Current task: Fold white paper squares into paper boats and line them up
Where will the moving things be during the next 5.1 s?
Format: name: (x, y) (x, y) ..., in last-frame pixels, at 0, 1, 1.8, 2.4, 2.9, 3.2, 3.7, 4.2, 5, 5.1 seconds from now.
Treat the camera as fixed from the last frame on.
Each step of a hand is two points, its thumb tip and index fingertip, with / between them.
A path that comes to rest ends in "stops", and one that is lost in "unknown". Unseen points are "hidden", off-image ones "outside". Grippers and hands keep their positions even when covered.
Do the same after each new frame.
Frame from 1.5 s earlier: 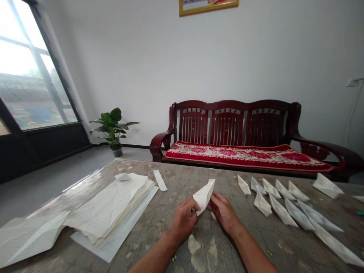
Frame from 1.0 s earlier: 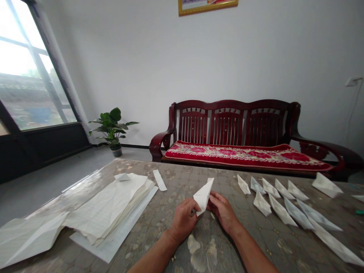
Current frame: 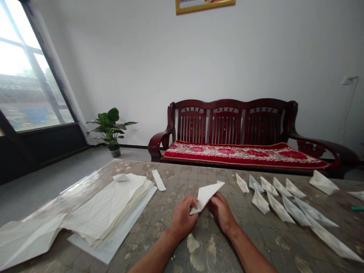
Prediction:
white folded paper: (206, 195) (209, 197) (200, 207) stops
left hand: (192, 213)/(196, 210) (194, 203)/(201, 199) (187, 205)/(192, 201) (191, 212)/(201, 207) (191, 208)/(196, 208) (190, 205)/(191, 208) (187, 203)/(187, 208) (188, 206)/(189, 206) (188, 203)/(186, 207) (188, 203)/(186, 207)
right hand: (208, 196)/(204, 192) (208, 200)/(206, 191) (212, 207)/(201, 198) (212, 215)/(200, 210) (214, 213)/(206, 213) (209, 207)/(208, 213) (210, 202)/(211, 208) (213, 202)/(214, 209) stops

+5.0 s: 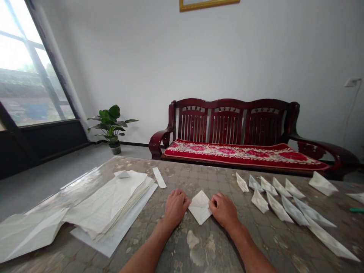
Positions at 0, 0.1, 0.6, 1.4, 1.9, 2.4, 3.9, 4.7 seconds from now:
white folded paper: (200, 207) (200, 207) (200, 207) (199, 209) (200, 209) (200, 208) (205, 210) (202, 189)
left hand: (189, 200)/(187, 205) (188, 200)/(186, 205) (187, 201)/(189, 199) (187, 203)/(197, 196) (188, 204)/(196, 198) (188, 204)/(196, 198) (197, 207)/(198, 197) (203, 192)/(199, 189)
right hand: (213, 201)/(213, 206) (213, 201)/(213, 206) (214, 202)/(214, 206) (209, 203)/(201, 199) (210, 202)/(202, 197) (212, 202)/(203, 197) (213, 201)/(207, 194) (213, 195)/(213, 185)

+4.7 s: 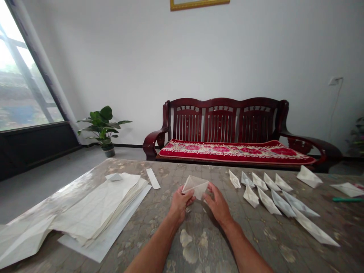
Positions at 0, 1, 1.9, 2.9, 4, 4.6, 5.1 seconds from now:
white folded paper: (196, 187) (200, 195) stops
left hand: (196, 190)/(192, 188) (196, 199)/(197, 203) (192, 194)/(190, 198) (191, 196)/(189, 197) (195, 201)/(201, 195) stops
right hand: (206, 193)/(207, 183) (205, 198)/(204, 200) (209, 196)/(205, 192) (211, 197)/(207, 190) (200, 201)/(200, 189) (199, 202)/(200, 189) (204, 199)/(204, 189)

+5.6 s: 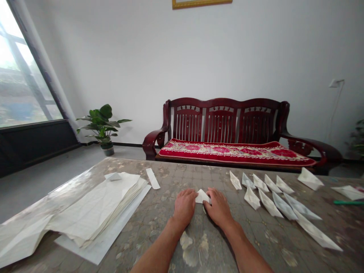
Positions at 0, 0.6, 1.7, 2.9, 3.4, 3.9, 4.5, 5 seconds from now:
left hand: (194, 199)/(199, 196) (195, 198)/(198, 190) (192, 193)/(196, 185) (199, 198)/(203, 190) (201, 199)/(204, 191) (205, 201)/(204, 190) (193, 198)/(201, 192) (192, 198)/(198, 193)
right hand: (207, 201)/(205, 195) (208, 201)/(204, 192) (207, 194)/(206, 187) (204, 194)/(204, 186) (205, 194)/(204, 186) (207, 198)/(204, 186) (208, 198)/(201, 189) (207, 199)/(201, 190)

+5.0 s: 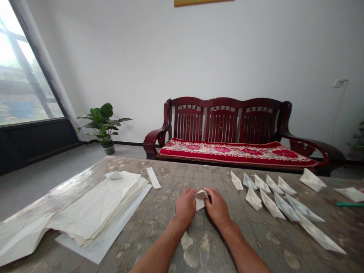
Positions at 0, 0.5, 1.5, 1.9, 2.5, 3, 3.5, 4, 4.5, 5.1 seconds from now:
white folded paper: (201, 199) (201, 199) (201, 205) (200, 204) (200, 204) (200, 205) (200, 204) (200, 205) (203, 209) (201, 192)
left hand: (192, 198)/(199, 192) (192, 198)/(199, 193) (196, 203)/(199, 207) (193, 200)/(192, 204) (194, 199)/(191, 200) (193, 199)/(189, 199) (195, 199)/(200, 194) (196, 198)/(203, 194) (199, 205)/(201, 201) (195, 198)/(195, 199)
right hand: (208, 199)/(202, 190) (208, 199)/(199, 192) (208, 204)/(205, 207) (208, 201)/(208, 206) (209, 198)/(209, 204) (210, 199)/(211, 202) (209, 198)/(210, 194) (208, 198)/(206, 194) (208, 197)/(206, 195) (218, 188)/(214, 184)

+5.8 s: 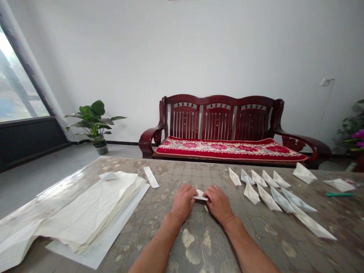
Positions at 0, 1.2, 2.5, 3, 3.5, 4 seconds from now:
left hand: (193, 198)/(197, 198) (192, 197)/(198, 189) (196, 195)/(199, 192) (195, 193)/(199, 192) (195, 198)/(199, 200) (196, 201)/(198, 203)
right hand: (209, 196)/(205, 199) (203, 192)/(201, 195) (201, 193)/(200, 189) (202, 192)/(198, 192) (202, 198)/(198, 197) (201, 201)/(200, 202)

